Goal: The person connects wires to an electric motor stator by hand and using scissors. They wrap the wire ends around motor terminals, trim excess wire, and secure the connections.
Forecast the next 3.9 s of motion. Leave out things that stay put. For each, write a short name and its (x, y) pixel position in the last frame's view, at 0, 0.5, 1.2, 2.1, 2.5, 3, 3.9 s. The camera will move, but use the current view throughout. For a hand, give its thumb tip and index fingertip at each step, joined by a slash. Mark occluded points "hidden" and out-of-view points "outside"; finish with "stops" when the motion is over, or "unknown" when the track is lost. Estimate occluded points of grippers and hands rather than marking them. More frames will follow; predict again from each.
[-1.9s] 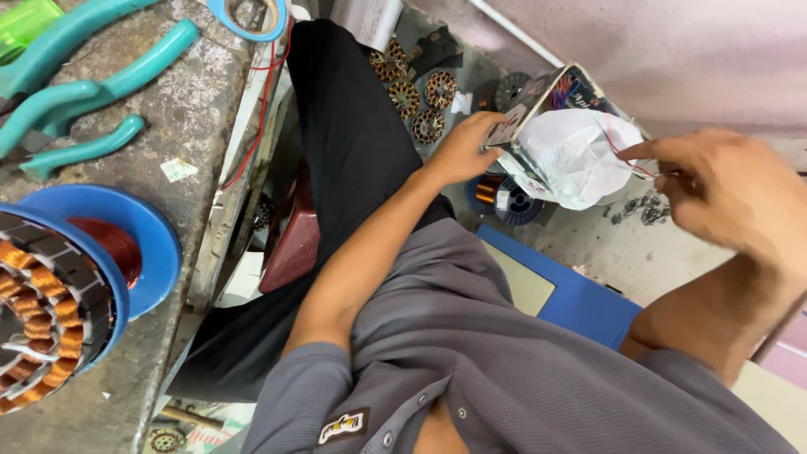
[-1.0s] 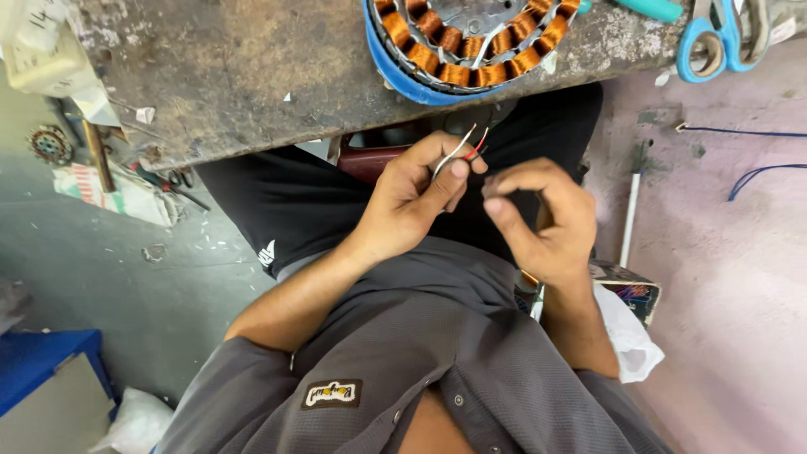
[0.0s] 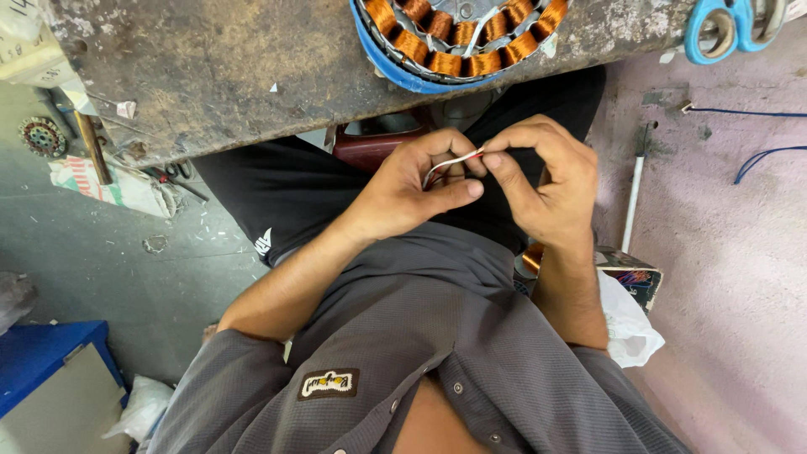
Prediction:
red, white and black wire connector: (451, 164) (440, 170) (436, 185) (438, 196) (436, 199) (431, 141) (458, 17)
left hand: (485, 191)/(481, 174) (454, 148)/(453, 147) (465, 168)/(462, 165) (464, 175)/(463, 169) (464, 176)/(463, 166) (483, 13)/outside (472, 6)/outside
right hand: (489, 151)/(498, 144) (472, 144)/(485, 144) (478, 147)/(485, 157) (481, 161)/(485, 166) (511, 158)/(504, 172) outside outside

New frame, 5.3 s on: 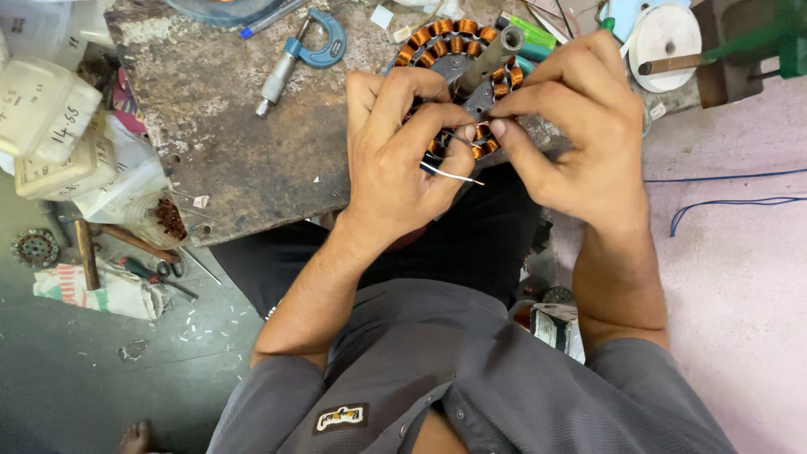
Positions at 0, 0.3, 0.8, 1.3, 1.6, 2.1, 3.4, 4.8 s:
left hand: (464, 136)/(463, 122) (463, 132)/(459, 117) (458, 128)/(453, 113) (455, 134)/(447, 115) (454, 132)/(446, 113) (449, 131)/(440, 119) (452, 127)/(446, 113) (450, 128)/(443, 113)
right hand: (499, 119)/(503, 108) (495, 139)/(487, 126) (495, 142)/(479, 120) (491, 142)/(483, 128) (492, 118)/(487, 106) (491, 124)/(495, 116) (492, 108)/(494, 99) (490, 125)/(495, 124)

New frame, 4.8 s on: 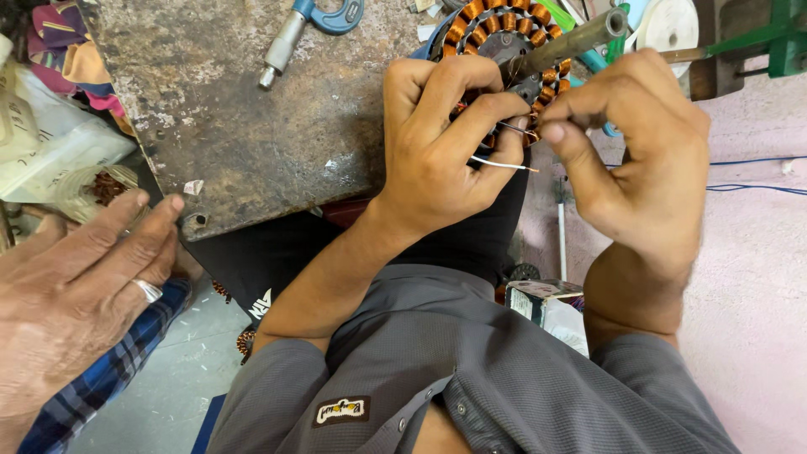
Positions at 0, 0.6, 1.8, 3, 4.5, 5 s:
blue-handled scissors: (609, 120) (609, 120) (609, 120) (609, 120) (609, 120) (636, 92)
left hand: (514, 123)/(515, 108) (517, 125)/(512, 114) (512, 125)/(513, 110) (517, 125)/(519, 110) (522, 124)/(528, 115) (526, 128)/(536, 116)
right hand: (552, 122)/(562, 123) (541, 137)/(552, 134) (541, 113)/(556, 114) (553, 107)/(561, 110) (565, 100)/(581, 77) (638, 133)/(649, 119)

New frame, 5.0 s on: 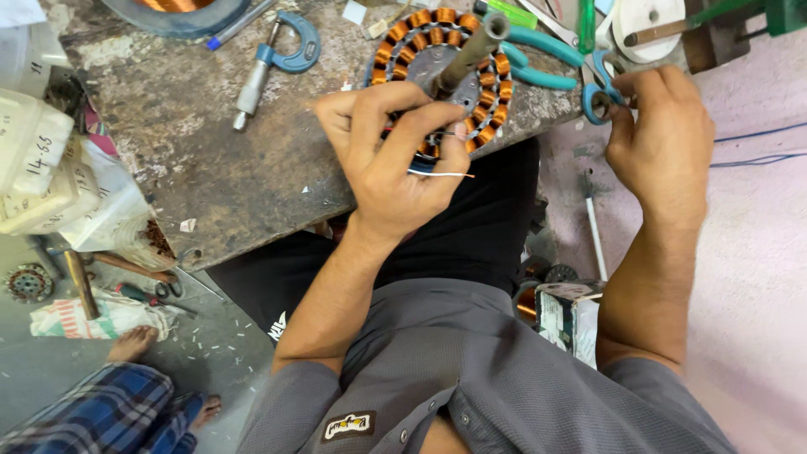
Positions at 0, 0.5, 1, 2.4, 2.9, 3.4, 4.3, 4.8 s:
red, white and black wire connector: (436, 164) (440, 165) (437, 170) (431, 179) (459, 194) (505, 157) (461, 148) (463, 148)
blue-handled scissors: (593, 73) (605, 75) (640, 69) (501, 248) (521, 275) (526, 252) (535, 213) (531, 211)
left hand: (458, 129)/(457, 116) (464, 132)/(458, 123) (454, 135)/(450, 129) (461, 146)/(452, 134) (469, 170)/(463, 154) (530, 150)/(519, 134) (489, 110)/(484, 107) (490, 112)/(483, 108)
right hand: (614, 112)/(620, 97) (609, 100)/(622, 69) (640, 110)/(642, 79) (561, 297)/(504, 304) (521, 270)/(469, 281) (417, 262)/(385, 293) (610, 250)/(541, 270) (587, 260)/(533, 270)

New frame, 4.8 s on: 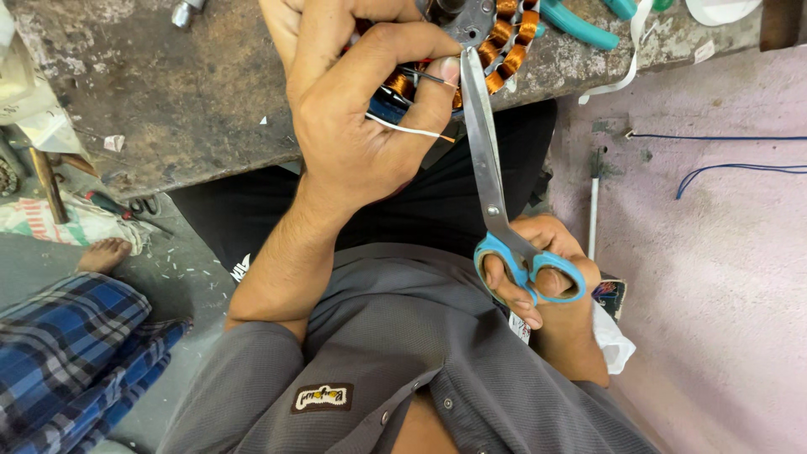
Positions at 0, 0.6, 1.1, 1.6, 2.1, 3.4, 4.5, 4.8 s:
red, white and black wire connector: (410, 111) (395, 103) (415, 88) (424, 87) (434, 83) (432, 85) (380, 123) (380, 123)
blue-handled scissors: (494, 212) (694, 27) outside stops
copper-wound motor stator with shaft: (456, 23) (456, 23) (456, 23) (456, 23) (456, 23) (456, 23) (456, 23) outside
blue plastic wire spool: (385, 106) (385, 106) (385, 106) (385, 106) (385, 106) (385, 106) (385, 106) (436, 109)
left hand: (457, 61)/(443, 53) (440, 44)/(430, 25) (447, 75)/(433, 48) (428, 79)/(415, 37) (435, 74)/(425, 46) (447, 70)/(437, 42) (458, 131)/(351, 28) (413, 107)/(344, 38)
right hand: (558, 281)/(494, 277) (671, 71)/(715, 42) outside (495, 77)/(456, 47) (500, 35)/(509, 20) (506, 51)/(495, 26) (484, 134)/(601, 4) (402, 109)/outside

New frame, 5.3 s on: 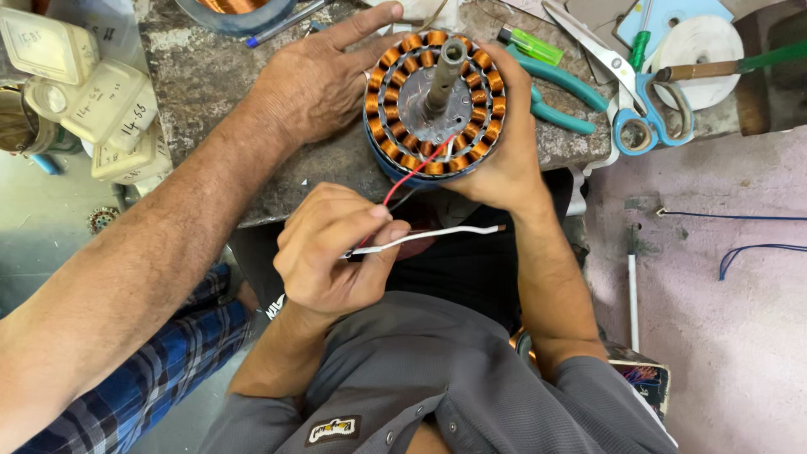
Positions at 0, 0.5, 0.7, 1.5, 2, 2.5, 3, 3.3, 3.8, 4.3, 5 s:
red, white and black wire connector: (385, 237) (514, 51) outside (419, 25) (417, 43) (405, 57) (426, 96) (383, 90) (367, 75) (368, 71) (398, 65)
copper-wound motor stator with shaft: (434, 106) (449, 120) (439, 111) (447, 108) stops
blue plastic wire spool: (422, 179) (441, 186) (428, 182) (419, 176) (419, 176) (419, 176) (419, 176) (419, 176) (419, 176) (419, 176) hidden
left hand: (408, 217)/(379, 209) (502, 61)/(525, 27) outside (444, 24)/outside (421, 44)/(406, 36) (424, 49)/(410, 39) (424, 100)/(422, 60) (382, 101)/(373, 71) (403, 122)/(386, 107) (364, 96)/(359, 81) (455, 145)/(451, 128)
right hand: (412, 169)/(486, 53) (438, 175)/(484, 49) (436, 172)/(482, 35) (518, 59)/(525, 47) (515, 91)/(540, 52) (531, 74)/(547, 80) (445, 83)/(463, 66) (440, 156)/(453, 139) (434, 238)/(439, 240) (475, 187)/(439, 184) (510, 153)/(504, 147)

